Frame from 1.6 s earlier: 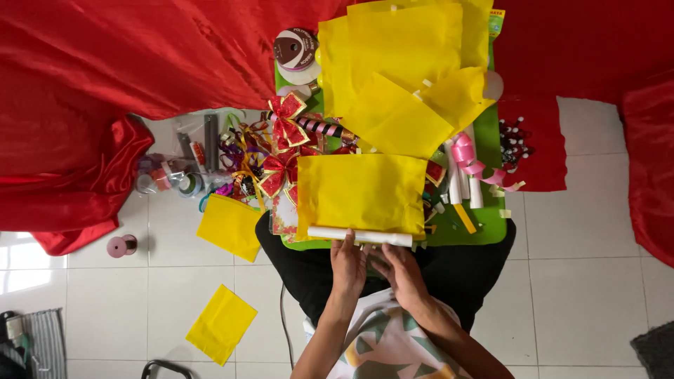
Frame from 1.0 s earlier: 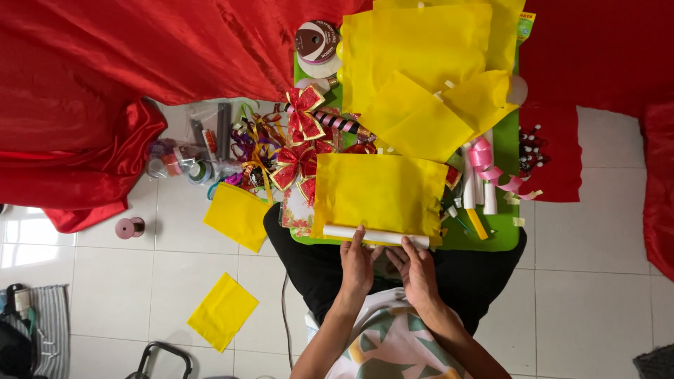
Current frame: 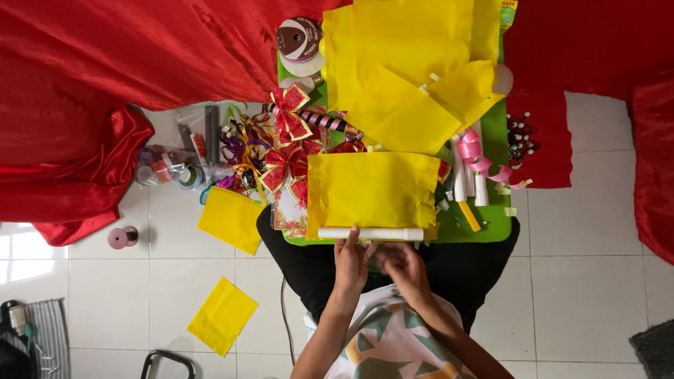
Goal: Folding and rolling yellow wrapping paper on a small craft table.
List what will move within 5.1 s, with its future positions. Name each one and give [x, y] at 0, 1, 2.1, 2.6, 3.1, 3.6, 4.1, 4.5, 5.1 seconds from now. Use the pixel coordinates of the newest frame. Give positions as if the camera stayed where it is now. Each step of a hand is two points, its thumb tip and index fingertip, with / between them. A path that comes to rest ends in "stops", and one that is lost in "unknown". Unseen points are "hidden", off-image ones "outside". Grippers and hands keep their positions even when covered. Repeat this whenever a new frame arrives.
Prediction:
left hand: [356, 227]/[356, 229] [357, 219]/[352, 232] [357, 225]/[354, 238] [356, 225]/[353, 239] [357, 225]/[355, 241] [369, 228]/[354, 213] [361, 226]/[348, 212] [359, 227]/[346, 219] [364, 220]/[351, 227]
right hand: [379, 257]/[380, 252] [369, 246]/[373, 243] [367, 246]/[369, 240] [368, 240]/[369, 236] [368, 232]/[369, 232] [372, 229]/[370, 227] [376, 232]/[374, 222] [373, 236]/[371, 225] [372, 241]/[365, 225]

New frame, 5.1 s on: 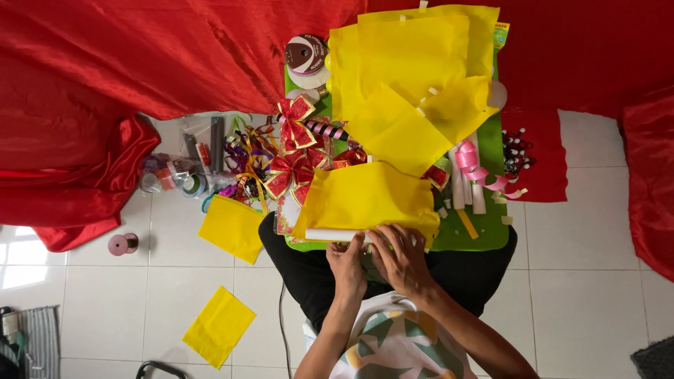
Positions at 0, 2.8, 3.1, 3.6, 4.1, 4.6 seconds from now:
white tube: [361, 236] [370, 230] [372, 230] [375, 225] [378, 221] [381, 223]
left hand: [366, 226]/[353, 233] [366, 224]/[357, 220] [373, 214]/[359, 221] [362, 212]/[353, 223] [361, 214]/[354, 221] [368, 212]/[360, 221]
right hand: [373, 245]/[367, 230] [386, 265]/[386, 260] [383, 240]/[373, 233] [382, 228]/[379, 223] [392, 231]/[393, 222] [389, 215]/[394, 206]

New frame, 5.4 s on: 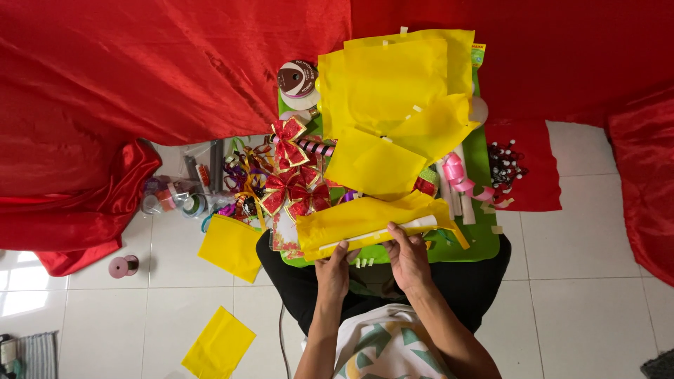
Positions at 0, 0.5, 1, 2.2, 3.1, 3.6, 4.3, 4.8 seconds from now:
white tube: [377, 234] [381, 232] [419, 204] hidden [526, 95] [498, 113] hidden hidden
yellow wrapping paper sheet: [371, 221] [370, 224] [374, 226] [405, 191] [489, 160] [477, 176] [425, 217] [408, 216]
small yellow paper sheet with tape tab: [375, 163] [375, 163] [375, 163] [358, 214] [386, 145] [386, 105] stops
left hand: [345, 240]/[337, 232] [344, 236]/[337, 233] [338, 270]/[335, 248] [367, 241]/[359, 184] [340, 121]/[337, 122] [381, 132]/[385, 123] [387, 187]/[390, 143] [378, 195]/[373, 166]
right hand: [389, 225]/[396, 217] [373, 231]/[382, 213] [386, 232]/[388, 203] [416, 180]/[405, 148] [521, 161]/[515, 122] [494, 172]/[493, 136] [416, 205]/[401, 178] [407, 209]/[404, 186]

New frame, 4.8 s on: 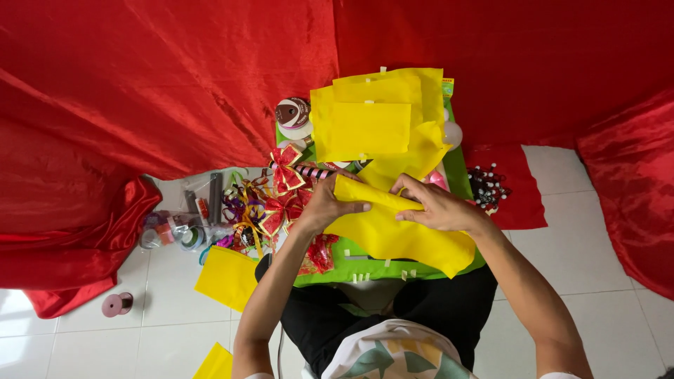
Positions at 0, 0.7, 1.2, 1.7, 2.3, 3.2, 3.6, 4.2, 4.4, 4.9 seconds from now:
yellow wrapping paper sheet: [398, 224] [389, 227] [382, 215] [382, 219] [373, 223] [372, 225] [366, 226] [362, 226] [361, 226] [355, 222]
left hand: [370, 206]/[364, 181] [352, 205]/[350, 190] [371, 230]/[365, 210] [354, 224]/[367, 214] [352, 226]/[369, 218] [352, 226]/[368, 218] [347, 226]/[365, 218] [344, 226]/[362, 217] stops
right hand: [397, 217]/[393, 197] [402, 211]/[392, 200] [395, 204]/[388, 184] [387, 206]/[385, 189] [382, 209]/[377, 195] [381, 214]/[377, 199] [375, 214]/[367, 200] [375, 218]/[369, 207] [376, 218]/[370, 209] [374, 221]/[365, 215]

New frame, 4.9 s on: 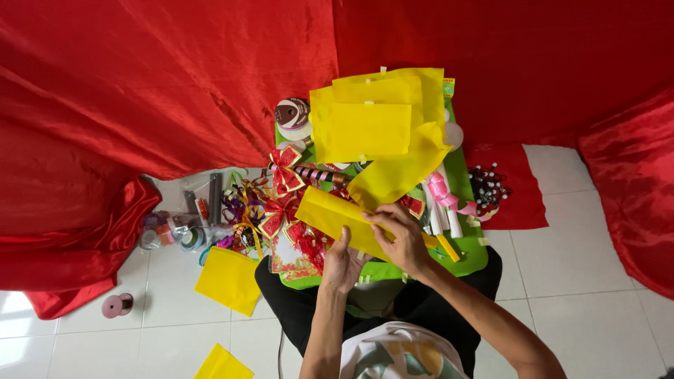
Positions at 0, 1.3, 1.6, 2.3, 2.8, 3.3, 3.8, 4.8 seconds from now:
yellow wrapping paper sheet: [355, 224] [386, 198] [397, 190] [395, 206] [401, 195] [401, 197] [405, 193] [394, 209]
left hand: [346, 224]/[362, 214] [369, 221]/[371, 209] [325, 232]/[344, 206] [344, 242]/[341, 222] [365, 238]/[377, 234] [367, 246]/[375, 236] [391, 238]/[383, 228] [373, 236]/[370, 225]
right hand: [374, 223]/[365, 217] [383, 208]/[386, 185] [394, 201]/[399, 184] [406, 196]/[407, 186] [416, 174]/[410, 169] [417, 171]/[411, 166] [417, 167]/[409, 168] [405, 186]/[404, 191]

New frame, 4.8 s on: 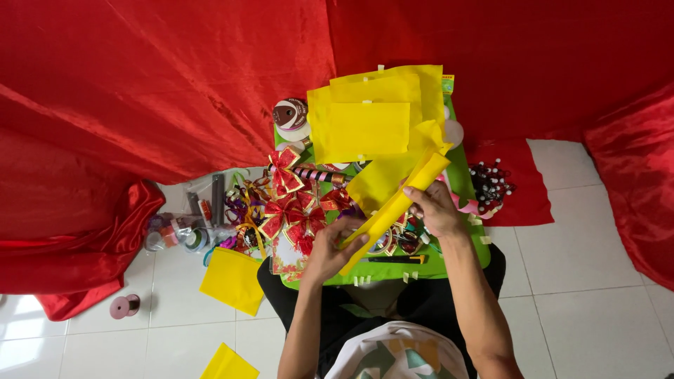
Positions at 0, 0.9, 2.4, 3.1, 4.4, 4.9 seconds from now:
yellow wrapping paper sheet: [394, 211] [401, 203] [398, 202] [388, 214] [366, 211] [367, 208]
left hand: [372, 239]/[370, 227] [386, 228]/[385, 215] [375, 242]/[391, 226] [392, 232]/[394, 212] [373, 223]/[365, 192] [362, 209]/[359, 192]
right hand: [404, 187]/[403, 192] [411, 186]/[404, 187] [398, 205]/[390, 197] [395, 211]/[383, 181] [380, 221]/[381, 218] [374, 226]/[375, 225]

